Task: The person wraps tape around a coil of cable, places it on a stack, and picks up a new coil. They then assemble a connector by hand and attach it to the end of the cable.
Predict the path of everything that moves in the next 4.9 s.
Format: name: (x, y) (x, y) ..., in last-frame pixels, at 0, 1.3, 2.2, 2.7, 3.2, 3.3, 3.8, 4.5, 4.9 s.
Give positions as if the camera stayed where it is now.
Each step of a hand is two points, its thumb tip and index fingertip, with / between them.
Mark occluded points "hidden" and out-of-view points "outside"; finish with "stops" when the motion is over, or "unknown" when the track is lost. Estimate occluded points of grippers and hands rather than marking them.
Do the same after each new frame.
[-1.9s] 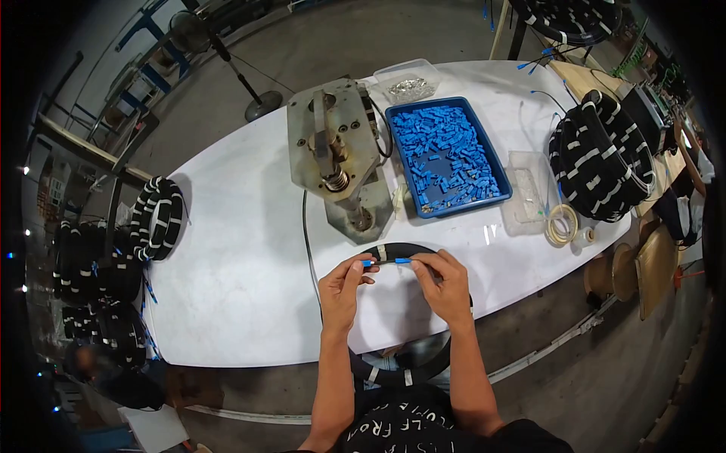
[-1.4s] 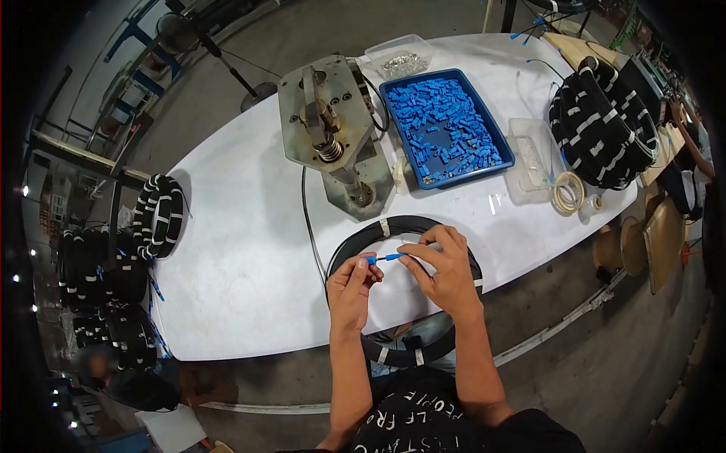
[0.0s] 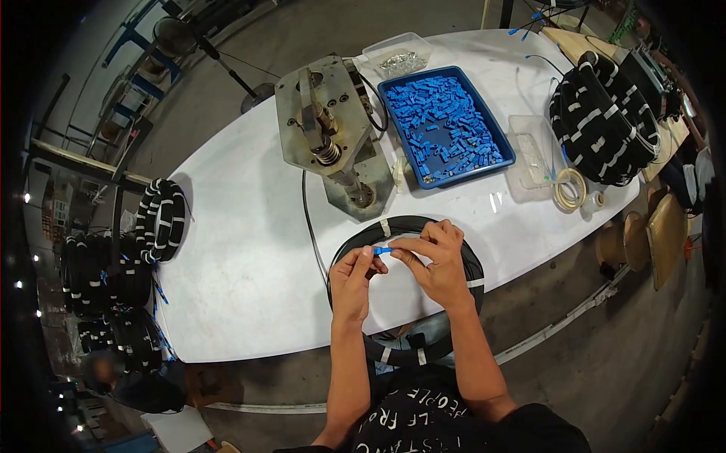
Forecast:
black cable coil with white tape bands: (406, 290) (408, 289) (409, 287) (408, 286) (418, 294) (426, 284) (460, 255) (495, 202) (493, 205)
blue connector housing: (375, 251) (383, 248) (387, 243) (389, 239) (414, 217) (452, 207) (533, 178) (529, 168) (524, 166)
left hand: (365, 249)/(378, 252) (372, 245)/(384, 251) (376, 240)/(386, 245) (377, 237)/(388, 243) (419, 216)/(415, 205) (456, 209)/(450, 195) (529, 180)/(532, 175) (527, 166)/(526, 171) (522, 164)/(520, 174)
right hand: (394, 255)/(395, 244) (395, 252)/(396, 242) (398, 251)/(399, 240) (397, 246)/(398, 237) (430, 220)/(426, 216) (449, 210)/(441, 204) (517, 204)/(517, 192) (556, 169)/(555, 171) (536, 171)/(532, 169)

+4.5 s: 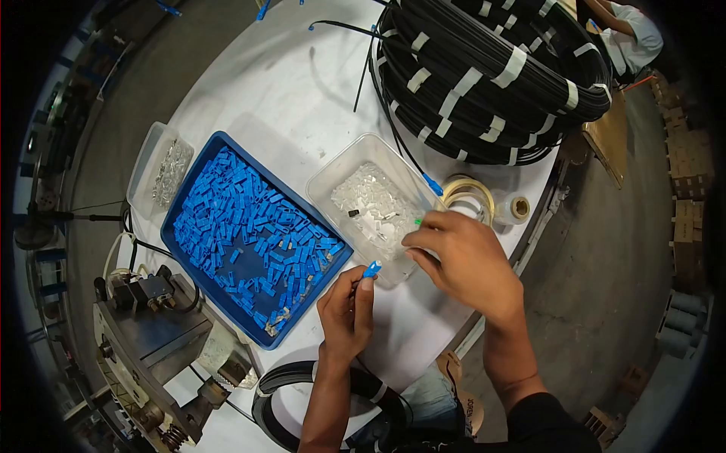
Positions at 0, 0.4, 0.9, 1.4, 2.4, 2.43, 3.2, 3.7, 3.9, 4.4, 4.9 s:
black cable coil with white tape bands: (329, 413) (330, 411) (332, 413) (327, 419) (323, 420) (323, 420) (322, 424) stops
blue connector housing: (372, 270) (364, 264) (360, 262) (356, 264) (354, 263) (354, 263) (346, 267) (347, 268) (330, 267) (244, 379) (224, 362)
small clear dust cap: hidden hidden hidden (371, 239) (353, 254) (353, 255) (346, 255) (344, 262) (331, 255) hidden hidden
left hand: (365, 279)/(371, 274) (358, 273)/(366, 277) (357, 272)/(362, 272) (354, 275)/(360, 273) (350, 277)/(357, 271) (350, 276)/(358, 271) (345, 280)/(356, 277) (347, 280)/(356, 273) (332, 282)/(343, 277) (255, 376)/(258, 366) (265, 431)/(235, 432)
right hand: (420, 252)/(420, 250) (393, 238)/(388, 235) (394, 239)/(393, 240) (380, 242)/(378, 234) (363, 252)/(359, 246) (363, 252)/(359, 245) (357, 268)/(353, 249) (357, 274)/(352, 257) (347, 295)/(340, 265) (330, 397)/(325, 366) (333, 381)/(319, 361)

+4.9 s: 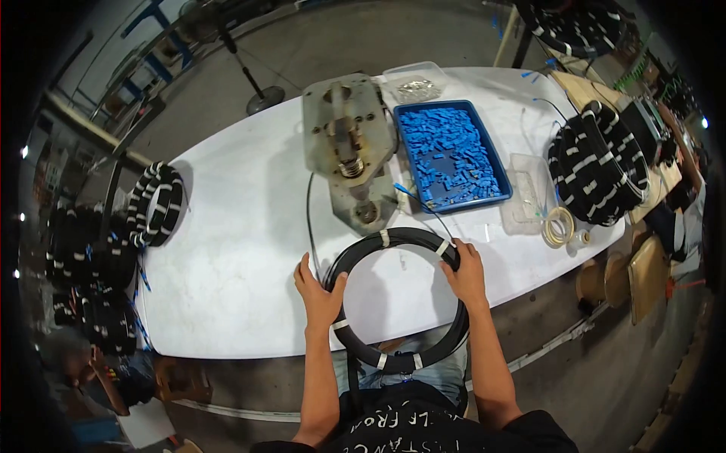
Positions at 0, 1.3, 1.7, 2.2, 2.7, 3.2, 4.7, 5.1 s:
black cable coil with white tape bands: (396, 300) (354, 323) (354, 323) (356, 323) (353, 321) (347, 321) (357, 328) (372, 324)
blue connector housing: (399, 188) (293, 233) (291, 237) (291, 230) (288, 215) (266, 229) (296, 229) (344, 214)
left hand: (338, 275)/(309, 255) (306, 322)/(265, 310) (303, 319)/(283, 302) (305, 311)/(288, 301) (305, 304)/(283, 302) (295, 309)/(270, 314) (306, 294)/(302, 306) (337, 257)/(325, 276)
right hand: (443, 266)/(453, 240) (369, 273)/(367, 246) (370, 273)/(369, 243) (370, 273)/(370, 243) (365, 270)/(359, 238) (349, 268)/(339, 234) (377, 279)/(376, 244) (407, 283)/(414, 252)

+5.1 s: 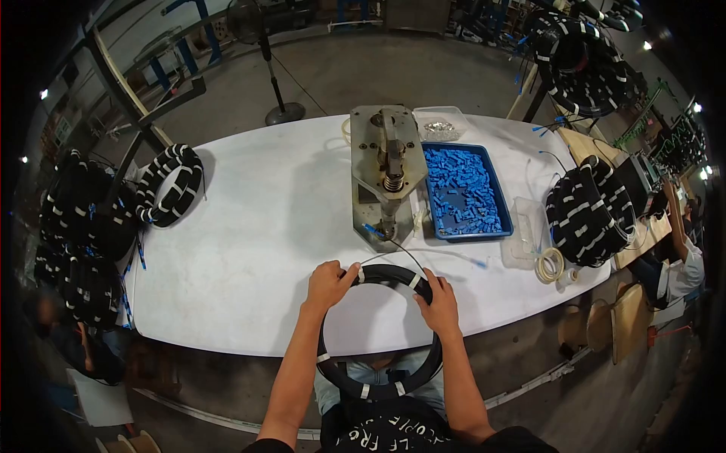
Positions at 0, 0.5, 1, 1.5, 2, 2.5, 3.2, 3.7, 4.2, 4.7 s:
black cable coil with white tape bands: (379, 332) (383, 328) (386, 328) (388, 329) (385, 328) (386, 321) (390, 314) stops
blue connector housing: (369, 228) (377, 225) (369, 232) (373, 252) (373, 254) (400, 253) (439, 240) stops
left hand: (356, 265)/(340, 282) (351, 250)/(338, 275) (355, 259)/(357, 257) (372, 266)/(363, 263) (374, 280)/(361, 259) (361, 280)/(348, 269) (364, 272)/(354, 253) (342, 289)/(333, 271) (347, 277)/(342, 260) (339, 294)/(329, 278)
right hand: (416, 298)/(426, 270) (419, 300)/(430, 273) (421, 300)/(431, 273) (418, 296)/(434, 269) (403, 286)/(415, 258) (422, 293)/(442, 273) (425, 291)/(450, 259) (425, 287)/(436, 261) (436, 286)/(444, 265) (438, 288)/(441, 266)

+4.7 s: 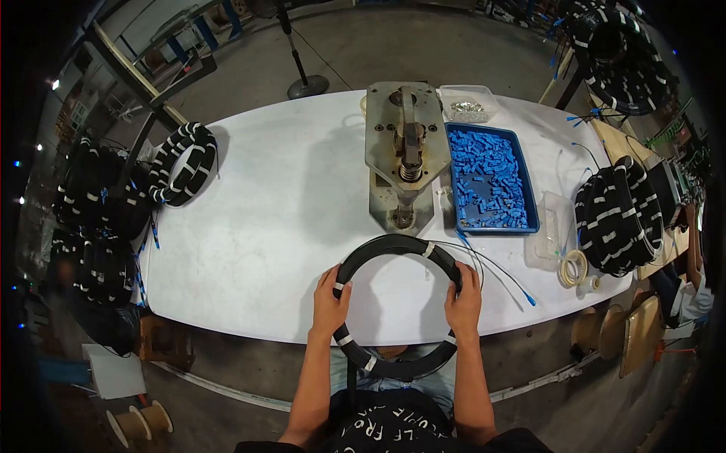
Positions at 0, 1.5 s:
black cable coil with white tape bands: (397, 307) (476, 305)
blue connector housing: (459, 232) (520, 243)
left hand: (348, 284)/(339, 266) (537, 284)/(543, 272)
right hand: (454, 285)/(459, 262) (560, 304)/(567, 296)

